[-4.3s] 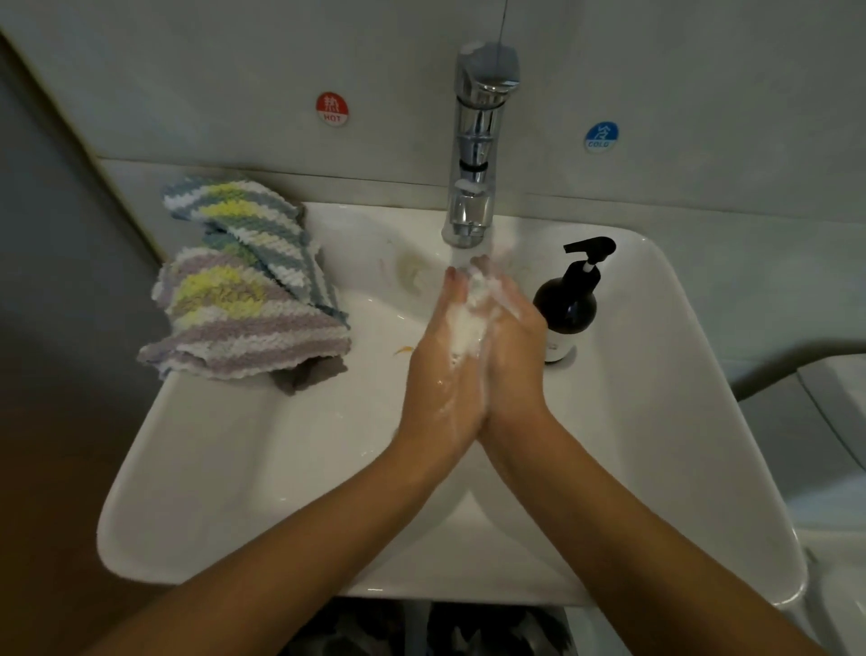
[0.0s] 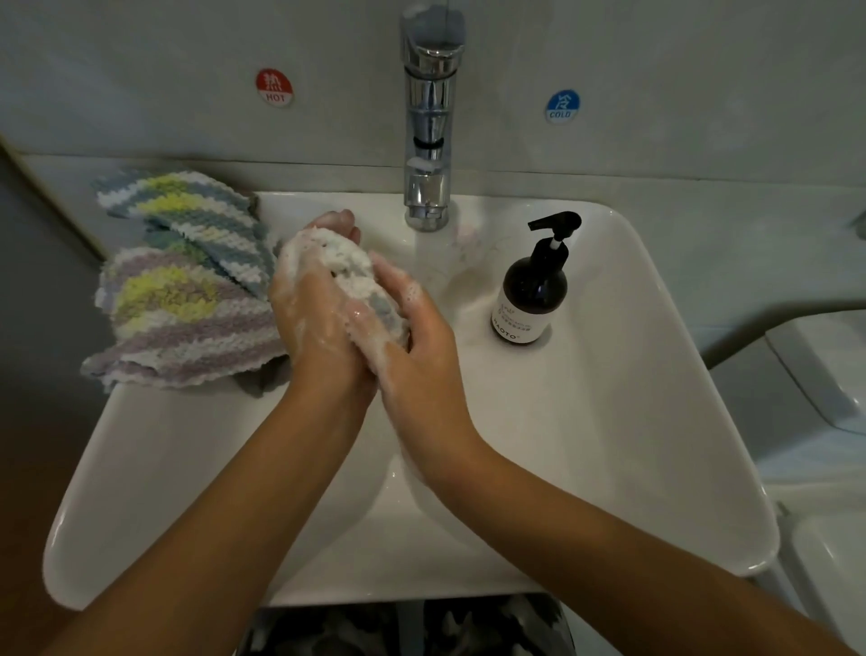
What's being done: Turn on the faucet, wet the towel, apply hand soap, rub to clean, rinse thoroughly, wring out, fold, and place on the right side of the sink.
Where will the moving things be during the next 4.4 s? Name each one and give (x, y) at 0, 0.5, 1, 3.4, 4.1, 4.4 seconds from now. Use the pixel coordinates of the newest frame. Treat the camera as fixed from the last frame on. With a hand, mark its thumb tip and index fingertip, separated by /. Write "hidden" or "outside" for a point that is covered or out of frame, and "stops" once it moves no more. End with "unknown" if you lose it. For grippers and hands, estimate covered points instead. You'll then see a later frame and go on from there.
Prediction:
small grey-blue and white towel: (349, 281) (381, 278) (417, 288) (444, 281) (396, 276) (408, 274)
right hand: (343, 307)/(349, 261) (400, 285)/(404, 265) (457, 252)/(457, 248) (459, 281)/(441, 258) (474, 150)/(486, 106) (424, 45)/(435, 4)

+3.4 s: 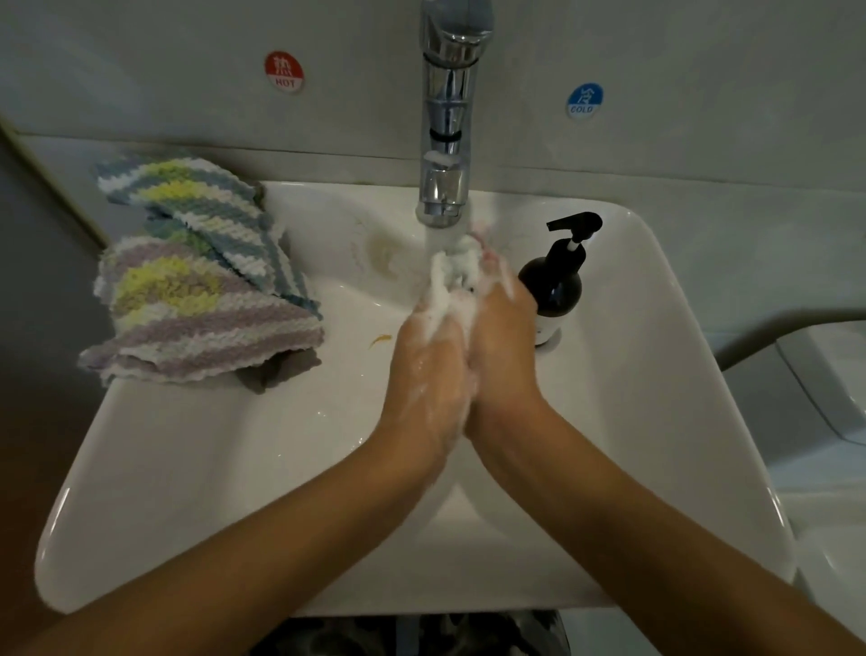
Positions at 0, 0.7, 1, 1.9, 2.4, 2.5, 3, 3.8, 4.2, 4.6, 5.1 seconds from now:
small grey-blue and white towel: (457, 281) (407, 274) (420, 272) (436, 278) (434, 281) (433, 284) (418, 289) (425, 291) (420, 296) (426, 288) (428, 294)
chrome faucet lever handle: (457, 22) (457, 22) (454, 11) (448, 7) outside outside (457, 5) stops
left hand: (443, 290)/(474, 296) (429, 244)/(439, 259) (436, 247)/(447, 265) (456, 245)/(447, 246) (455, 245)/(455, 262) (459, 250)/(451, 268) (428, 239)/(442, 267) (411, 257)/(445, 268) (415, 255)/(439, 276) (427, 261)/(433, 271) (424, 263)/(446, 301)
right hand: (473, 282)/(455, 256) (498, 145)/(512, 98) (450, 29)/outside outside outside outside (450, 255)/(454, 211) (432, 270)/(420, 275) (440, 263)/(433, 260) (433, 266)/(425, 267) (444, 270)/(430, 289)

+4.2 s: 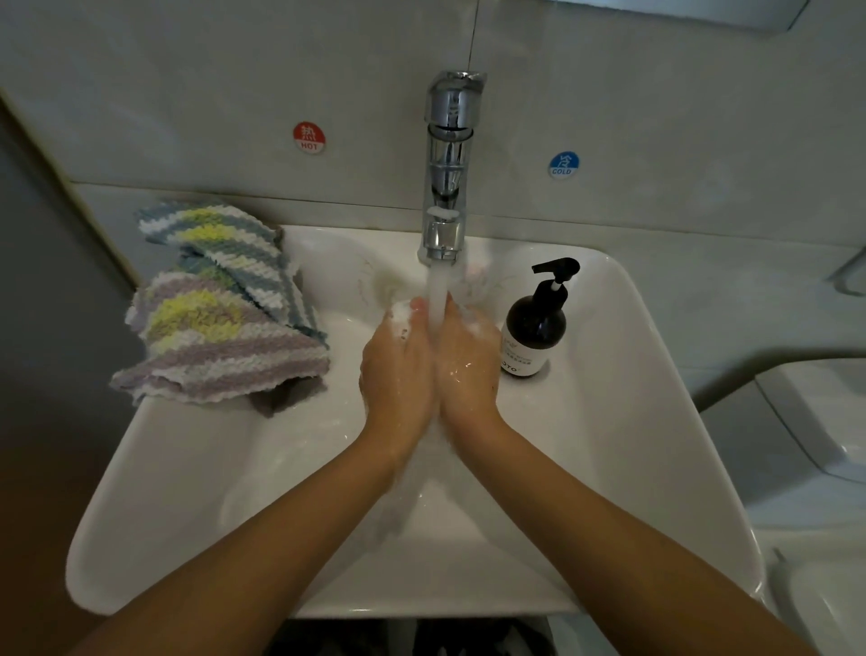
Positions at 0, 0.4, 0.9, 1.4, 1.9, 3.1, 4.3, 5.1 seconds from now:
small grey-blue and white towel: (422, 327) (427, 321) (429, 326) (423, 321) (432, 325) (435, 337) (425, 331) (437, 298)
left hand: (418, 291)/(439, 310) (428, 297)/(434, 306) (426, 299)/(445, 332) (408, 289)/(404, 280) (447, 296)/(434, 305) (401, 281)/(403, 282) (411, 288)/(425, 329) (441, 289)/(422, 286)
right hand: (440, 299)/(434, 296) (434, 302)/(426, 302) (444, 305)/(431, 322) (429, 301)/(450, 280) (464, 285)/(447, 306) (455, 323)/(459, 314) (427, 301)/(426, 315) (456, 297)/(457, 280)

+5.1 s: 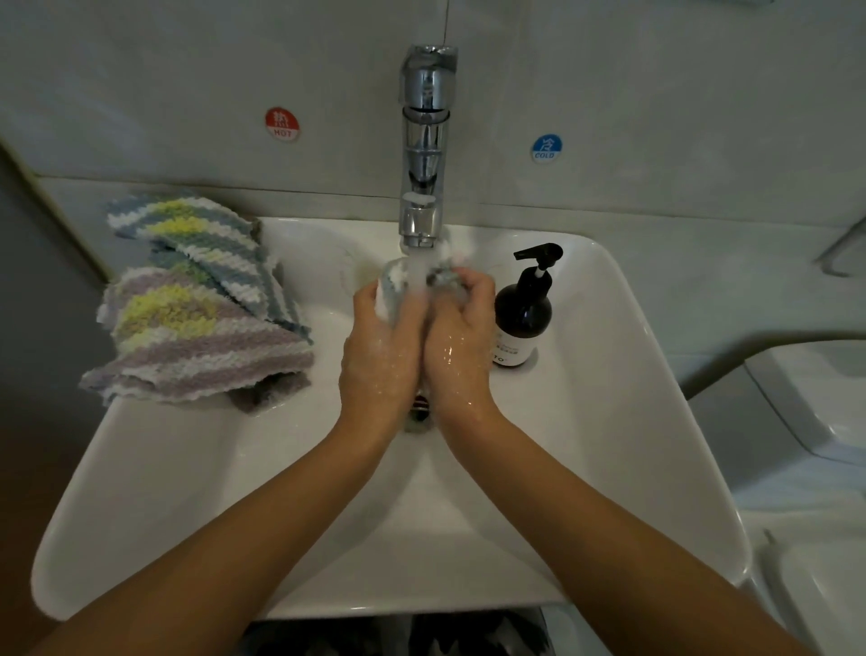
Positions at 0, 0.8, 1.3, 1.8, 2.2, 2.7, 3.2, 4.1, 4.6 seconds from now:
small grey-blue and white towel: (417, 288) (406, 316) (410, 306) (402, 300) (417, 298) (416, 319) (391, 300) (411, 294) hidden
left hand: (420, 278)/(402, 276) (395, 275)/(421, 314) (409, 285)/(405, 283) (410, 286)/(383, 261) (429, 326)/(412, 242) (422, 280)/(436, 316) (408, 283)/(386, 281) (396, 274)/(389, 245) (410, 280)/(428, 315)
right hand: (437, 287)/(437, 269) (406, 294)/(392, 313) (437, 276)/(427, 279) (424, 277)/(412, 276) (419, 279)/(420, 274) (431, 270)/(411, 305) (412, 300)/(393, 306) (430, 265)/(435, 247) (422, 284)/(409, 308)

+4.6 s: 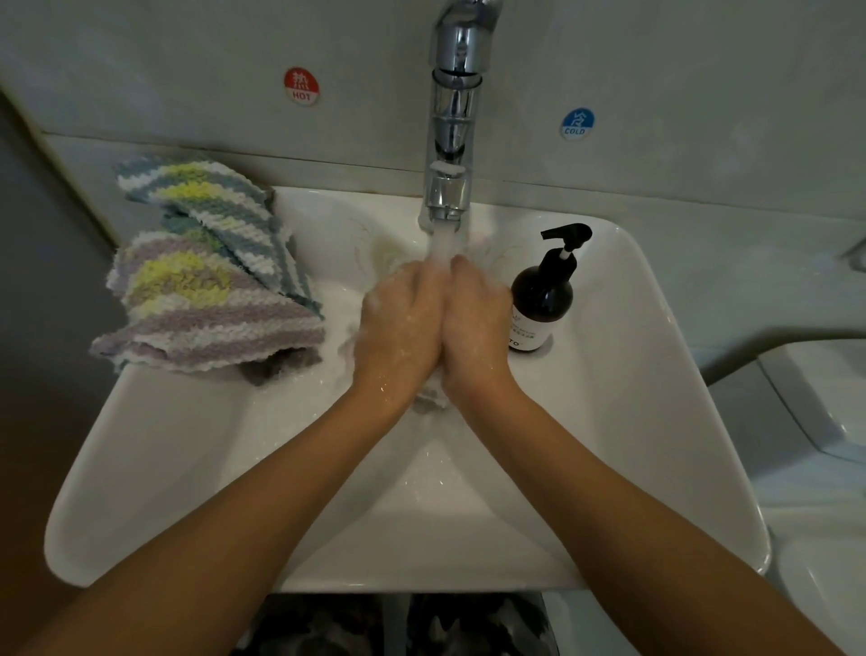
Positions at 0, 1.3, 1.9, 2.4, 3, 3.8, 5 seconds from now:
small grey-blue and white towel: hidden (441, 276) (438, 290) (429, 287) (422, 282) (424, 263) (434, 280)
left hand: (431, 256)/(448, 293) (426, 274)/(416, 244) (435, 260)/(436, 292) (410, 253)/(423, 294) (418, 252)/(404, 238) (436, 233)/(435, 263) (430, 232)/(422, 283)
right hand: (443, 261)/(429, 285) (444, 268)/(471, 258) (457, 244)/(435, 270) (447, 257)/(423, 271) (448, 283)/(436, 256) (435, 228)/(414, 267) (449, 240)/(445, 276)

